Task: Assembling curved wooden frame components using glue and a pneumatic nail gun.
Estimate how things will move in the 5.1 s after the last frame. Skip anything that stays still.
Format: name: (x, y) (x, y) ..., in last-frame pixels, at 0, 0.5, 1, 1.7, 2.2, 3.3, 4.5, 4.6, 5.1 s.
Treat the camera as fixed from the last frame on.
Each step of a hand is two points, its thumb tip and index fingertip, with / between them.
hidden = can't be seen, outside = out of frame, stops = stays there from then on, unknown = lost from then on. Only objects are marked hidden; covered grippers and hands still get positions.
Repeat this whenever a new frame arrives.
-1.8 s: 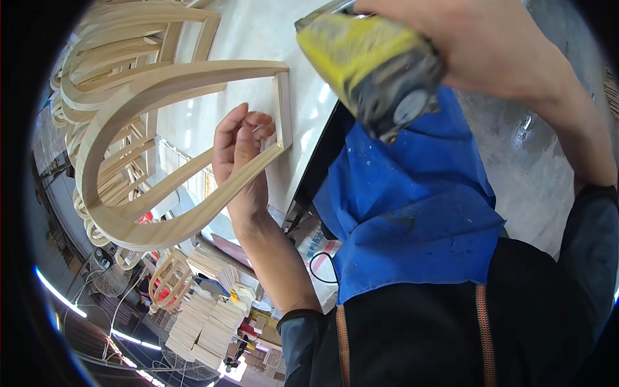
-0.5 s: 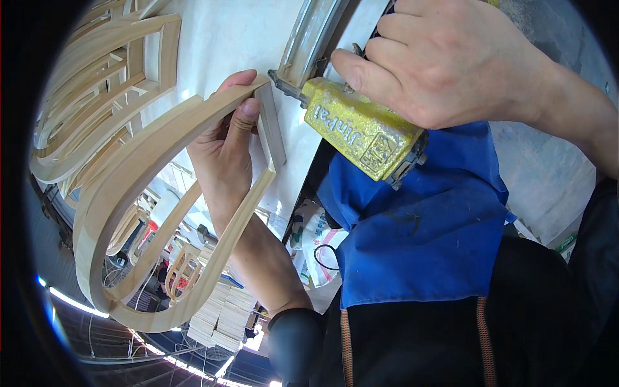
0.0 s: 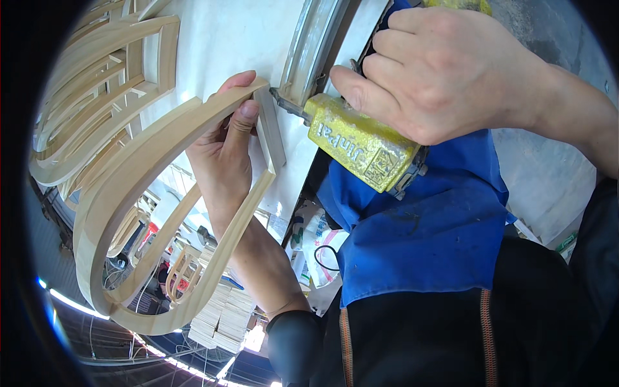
yellow pneumatic nail gun: (358, 131) (356, 132) (357, 132) (361, 132) outside outside outside hidden hidden
arched wooden frame: (145, 203) (145, 205) (142, 203) (140, 204) (141, 200) (144, 196) (146, 187) (148, 190) (150, 206)
short wooden strip: (270, 131) (271, 131) (269, 131) (271, 129) (271, 120) (235, 190) hidden hidden hidden
short wooden strip: hidden hidden hidden hidden hidden (261, 210) (274, 122) (267, 130) (267, 143)
left hand: (253, 101)/(247, 78) (256, 100)/(250, 76) (253, 101)/(249, 78) (255, 98)/(251, 75) (253, 96)/(250, 70) (267, 224)/(253, 218) (283, 149)/(243, 136) (284, 148)/(247, 133) (283, 149)/(255, 139)
right hand: (362, 70)/(358, 60) (352, 78)/(351, 69) (348, 70)/(350, 62) (339, 55)/(349, 46) outside (269, 173)/(244, 159) (283, 106)/(263, 108) (276, 112)/(261, 113) (261, 131)/(259, 121)

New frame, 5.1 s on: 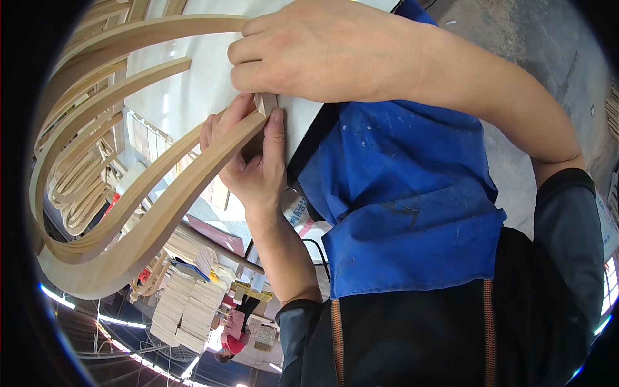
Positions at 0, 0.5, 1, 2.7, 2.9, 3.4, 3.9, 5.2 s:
yellow pneumatic nail gun: hidden hidden hidden hidden outside (390, 67) (370, 61) (355, 57)
short wooden strip: (265, 97) (270, 98) (268, 101) (257, 67) (259, 74) (260, 65) stops
right hand: (264, 77)/(263, 69) (267, 77)/(267, 70) (261, 82)/(264, 73) outside outside (374, 96)/(384, 113) (359, 91)/(367, 112) (357, 85)/(358, 113)

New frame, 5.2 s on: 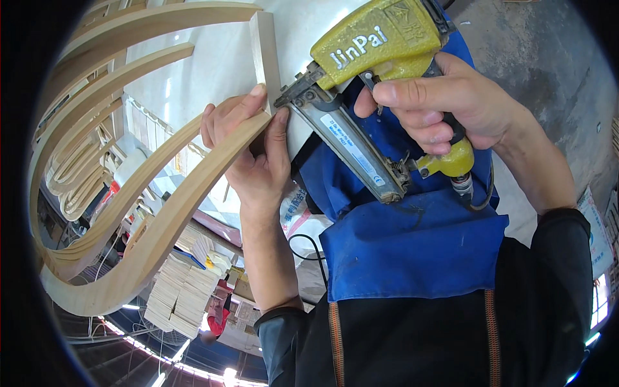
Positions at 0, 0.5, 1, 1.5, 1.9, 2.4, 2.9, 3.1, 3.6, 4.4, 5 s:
yellow pneumatic nail gun: (377, 63) (387, 62) (387, 69) (365, 82) (365, 84) (366, 81) (367, 83) (367, 80) (372, 83) outside hidden
arched wooden frame: (116, 160) (104, 153) (110, 132) (112, 153) (111, 156) (110, 149) (113, 151) (111, 149) (110, 150) (154, 114) (159, 80)
short wooden strip: (265, 60) (264, 60) (269, 64) (268, 70) (267, 75) (266, 76) (265, 79) (266, 75) (266, 76) (279, 64) (264, 79)
left hand: (284, 111)/(266, 89) (282, 112)/(263, 89) (224, 99)/(199, 58) (257, 41)/(245, 10) (248, 45)/(243, 16) (246, 43)/(240, 17) (237, 43)/(236, 16) (245, 39)/(239, 13) (247, 41)/(243, 14) (255, 43)/(256, 14) (242, 168)/(213, 162)
right hand: (374, 91)/(371, 118) (378, 97)/(376, 115) (440, 24)/outside (394, 33)/(375, 15) (392, 34)/(377, 18) (391, 26)/(382, 14) (395, 25)/(390, 16) (390, 24)/(387, 15) (393, 22)/(395, 17) unknown

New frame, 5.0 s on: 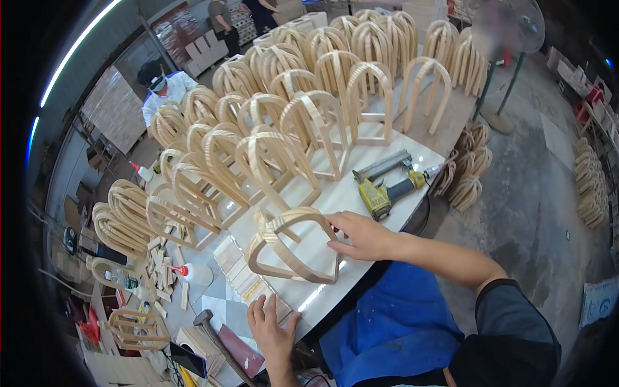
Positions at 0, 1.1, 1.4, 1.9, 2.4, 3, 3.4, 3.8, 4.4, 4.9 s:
arched wooden frame: (288, 242) (289, 237) (298, 236) (299, 231) (277, 240) (264, 238) (266, 244) (265, 244) (268, 249) (272, 249)
short wooden strip: (302, 278) (288, 258) (295, 255) (308, 237) (304, 240) (298, 251) (302, 250) (305, 249) stops
short wooden strip: (337, 261) (307, 277) (312, 274) (307, 272) (302, 270) hidden hidden hidden hidden hidden
short wooden strip: hidden hidden hidden (284, 312) (336, 308) (341, 275) (344, 255) (333, 274) stops
left hand: (291, 314)/(278, 301) (289, 319)/(281, 309) (288, 319)/(280, 310) (284, 321)/(278, 311) (334, 317)/(323, 302) (331, 288)/(326, 271) stops
right hand: (336, 244)/(325, 223) (334, 278)/(328, 271) (337, 278)/(331, 270) (332, 290)/(324, 278) (351, 311)/(339, 302) (370, 271)/(362, 265) (350, 259)/(344, 257) (340, 264)/(338, 263) stops

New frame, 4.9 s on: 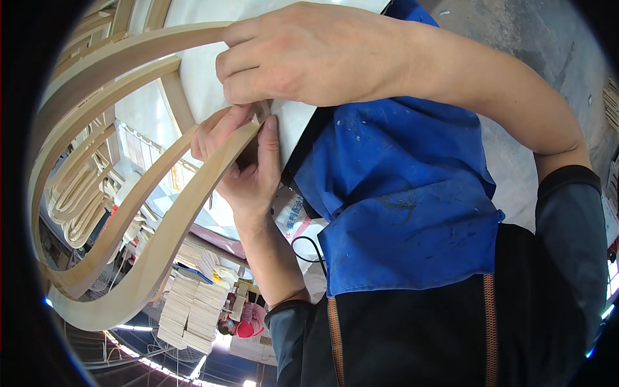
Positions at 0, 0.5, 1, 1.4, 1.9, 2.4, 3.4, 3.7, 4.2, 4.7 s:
yellow pneumatic nail gun: hidden hidden hidden hidden (362, 74) (360, 74) (357, 68) (355, 67) (357, 68) (467, 13)
arched wooden frame: (116, 174) (112, 167) (118, 167) (125, 159) (128, 167) (130, 164) (129, 167) (129, 167) (130, 162) (107, 161)
short wooden strip: (178, 101) (179, 100) (173, 114) (175, 99) (175, 109) (179, 107) (178, 108) (178, 107) (181, 106) (171, 99)
short wooden strip: (261, 109) (261, 111) (247, 71) (260, 54) (248, 65) (245, 67) (244, 67) (243, 64) (242, 66) (246, 69)
left hand: (274, 122)/(250, 104) (272, 120)/(251, 102) (274, 114)/(254, 98) (282, 105)/(262, 87) (278, 113)/(257, 94) (272, 115)/(246, 96) (273, 116)/(250, 99) (271, 114)/(247, 96) (270, 117)/(244, 96) (223, 131)/(189, 104)

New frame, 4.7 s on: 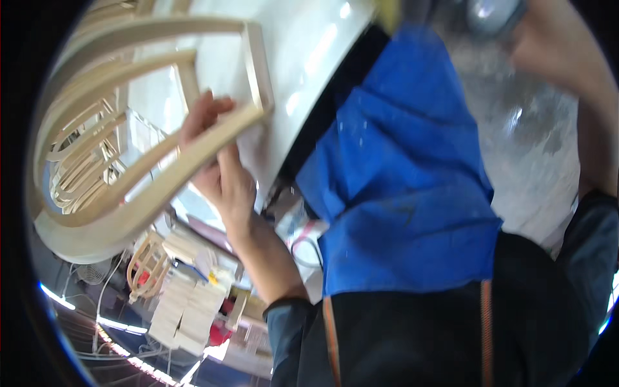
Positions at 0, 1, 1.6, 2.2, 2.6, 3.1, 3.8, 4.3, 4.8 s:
yellow pneumatic nail gun: (450, 12) (334, 81) (332, 76) (337, 80) (337, 79) (338, 80) (347, 74) (327, 4) outside
arched wooden frame: (121, 135) (120, 153) (122, 146) (117, 147) (118, 150) (120, 143) (114, 147) (119, 152) (143, 115)
short wooden strip: (257, 66) (258, 79) (256, 78) (259, 77) (258, 79) (257, 75) (258, 77) (255, 77) (266, 71)
left hand: (232, 120)/(202, 93) (238, 54)/(234, 32) (237, 54)/(233, 31) (235, 53)/(235, 31) (236, 53)/(238, 32) (243, 47)/(242, 27) (243, 50)/(244, 27) (236, 53)/(237, 28) (222, 164)/(200, 148)
right hand: (395, 43)/(401, 37) (361, 38)/(342, 24) (356, 36)/(346, 25) (361, 34)/(347, 24) (374, 33)/(360, 21) (376, 32)/(362, 20) (372, 28)/(357, 12) outside unknown

